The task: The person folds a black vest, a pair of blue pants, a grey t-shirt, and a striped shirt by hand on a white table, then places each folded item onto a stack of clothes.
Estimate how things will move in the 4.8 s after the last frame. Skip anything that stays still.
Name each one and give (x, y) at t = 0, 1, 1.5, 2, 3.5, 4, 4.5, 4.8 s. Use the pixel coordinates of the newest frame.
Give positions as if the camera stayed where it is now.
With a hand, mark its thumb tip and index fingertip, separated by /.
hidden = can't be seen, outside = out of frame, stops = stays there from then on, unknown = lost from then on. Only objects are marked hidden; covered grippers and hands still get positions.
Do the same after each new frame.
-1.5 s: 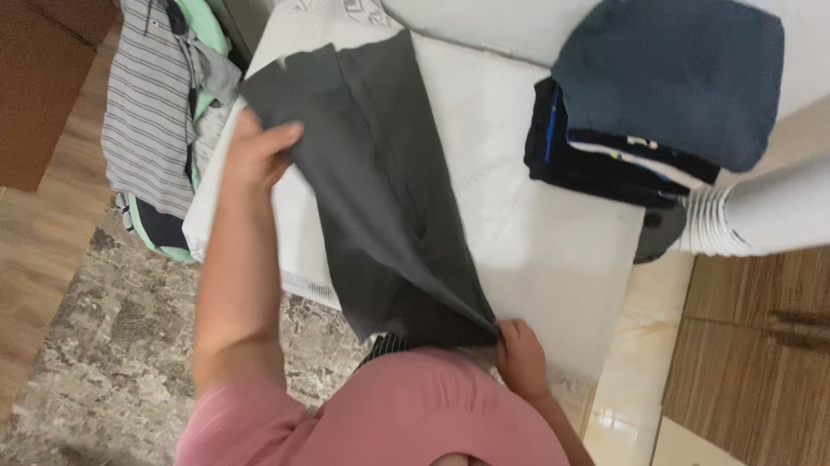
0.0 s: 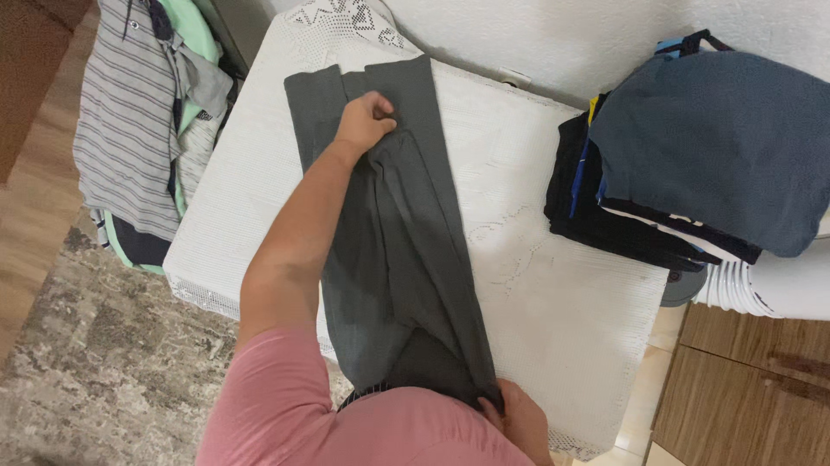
dark grey long-sleeved t-shirt: (396, 233) (386, 243) (389, 247) (385, 251) (367, 158) (376, 161) (371, 154) (371, 150)
left hand: (393, 120)/(387, 113) (339, 345)/(329, 346) (352, 357)/(340, 354) (341, 383)/(335, 383) (288, 153)/(273, 142) (297, 118)/(279, 112) (285, 91)/(278, 84) (287, 111)/(271, 103)
right hand: (482, 402)/(492, 381) (475, 396)/(487, 389) (478, 400)/(473, 388) (490, 399)/(490, 386) (427, 139)/(442, 122) (429, 107)/(443, 105) (429, 63)/(431, 64) (429, 89)/(446, 80)

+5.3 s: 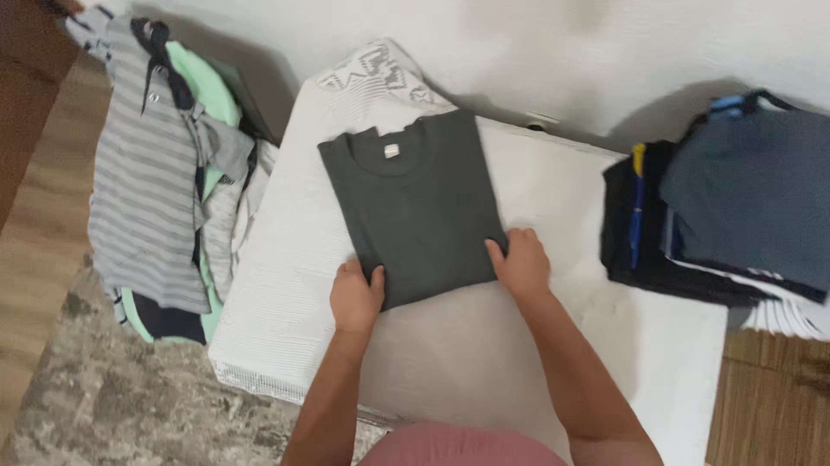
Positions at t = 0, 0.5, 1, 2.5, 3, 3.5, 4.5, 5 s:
dark grey long-sleeved t-shirt: (419, 207) (430, 240) (659, 298) (774, 182) stops
grey striped polo shirt with dark sleeves: (147, 188) (147, 188) (147, 188) (147, 188) (147, 188) (147, 188) (179, 165) (78, 157)
left hand: (379, 268)/(362, 271) (385, 268)/(382, 257) (657, 305)/(633, 253) (619, 277)/(607, 283) (451, 376)/(445, 370) (292, 290)/(293, 289) (111, 204)/(112, 208) outside
right hand: (488, 242)/(507, 241) (513, 250)/(508, 249) outside outside (598, 361)/(597, 353) (415, 303)/(425, 271) (397, 280)/(397, 252) (394, 279)/(396, 252)

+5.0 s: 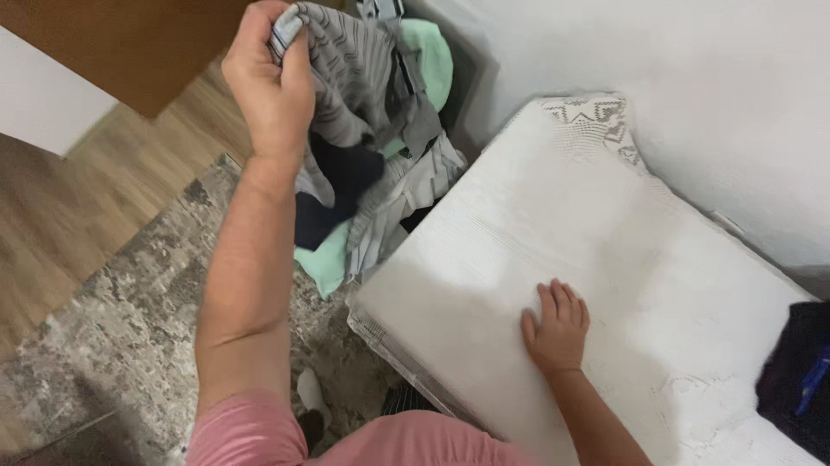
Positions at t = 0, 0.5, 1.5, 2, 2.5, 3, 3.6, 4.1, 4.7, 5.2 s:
grey striped polo shirt with dark sleeves: (348, 97) outside outside outside outside outside (669, 464) outside (576, 368) (565, 364)
left hand: (299, 35)/(303, 25) outside outside outside outside outside (467, 282)/(495, 295) outside outside/(410, 465) (404, 439)/(401, 437)
right hand: (527, 311)/(541, 287) (627, 389)/(579, 330) outside outside unknown

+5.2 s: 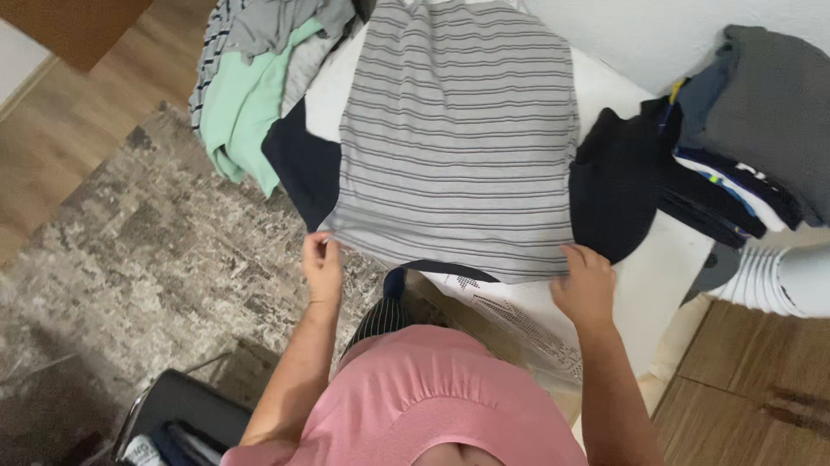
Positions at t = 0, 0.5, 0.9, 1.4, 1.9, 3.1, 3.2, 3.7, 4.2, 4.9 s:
grey striped polo shirt with dark sleeves: (456, 153) (459, 143) (459, 134) (468, 129) (479, 136) (485, 128) (488, 129) (495, 149) stops
left hand: (330, 239)/(327, 236) (333, 218)/(322, 214) (278, 155)/(272, 144) (419, 154)/(423, 146) (373, 48)/(369, 54) (405, 195)/(395, 188) (414, 251)/(402, 223) (400, 262)/(399, 264) (437, 166)/(427, 168) (449, 61)/(449, 58)
right hand: (557, 277)/(562, 247) (364, 221)/(352, 218) (367, 234)/(362, 235) (488, 141)/(487, 132) (541, 176)/(547, 166) (608, 158)/(581, 146) (618, 164)/(585, 151) (636, 170)/(652, 161) (643, 213)/(685, 202) (624, 209)/(669, 199)

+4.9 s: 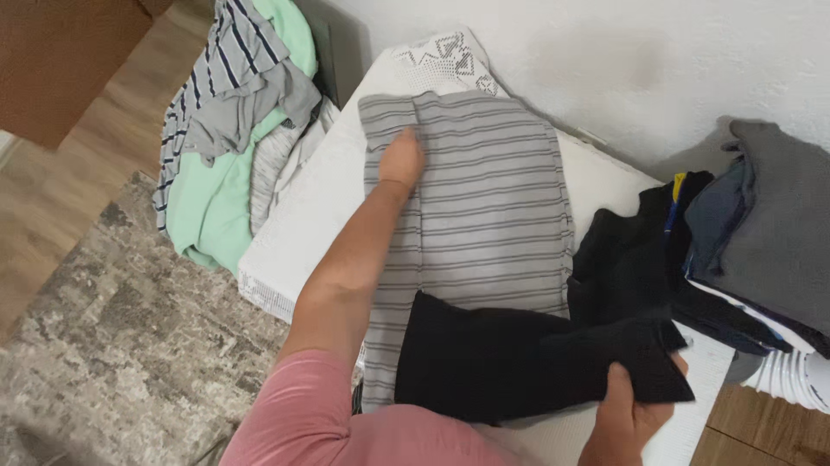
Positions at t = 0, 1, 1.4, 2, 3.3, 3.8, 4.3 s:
grey striped polo shirt with dark sleeves: (469, 256) (452, 258) (462, 248) (462, 252) (475, 253) (455, 242) (455, 239)
left hand: (413, 147)/(413, 142) (388, 398)/(386, 394) (372, 380)/(372, 365) (375, 326)/(373, 324) (521, 145)/(518, 144) (457, 123)/(466, 119) (578, 205)/(561, 205)
right hand: (617, 367)/(668, 351) (532, 194)/(540, 192) (385, 139)/(397, 140) (515, 312)/(516, 306) (615, 397)/(614, 397) (518, 398)/(526, 381) (499, 393)/(521, 373)

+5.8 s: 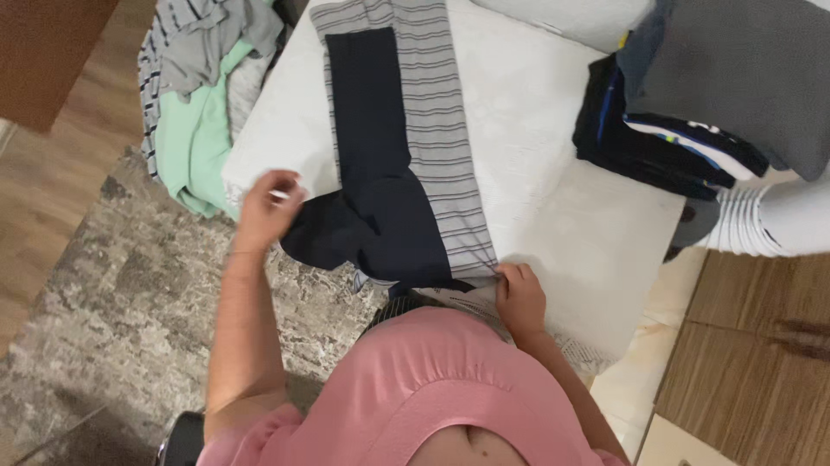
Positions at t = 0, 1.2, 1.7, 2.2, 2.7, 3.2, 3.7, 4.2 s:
left hand: (303, 193)/(297, 177) (235, 247)/(236, 246) (270, 114)/(278, 106) (385, 99)/(375, 105) (396, 93)/(388, 98) (404, 53)/(396, 52) (402, 34)/(398, 38) (386, 79)/(366, 82)
right hand: (504, 279)/(496, 273) (512, 275)/(506, 275) (509, 283)/(506, 287) (508, 291)/(499, 284) stops

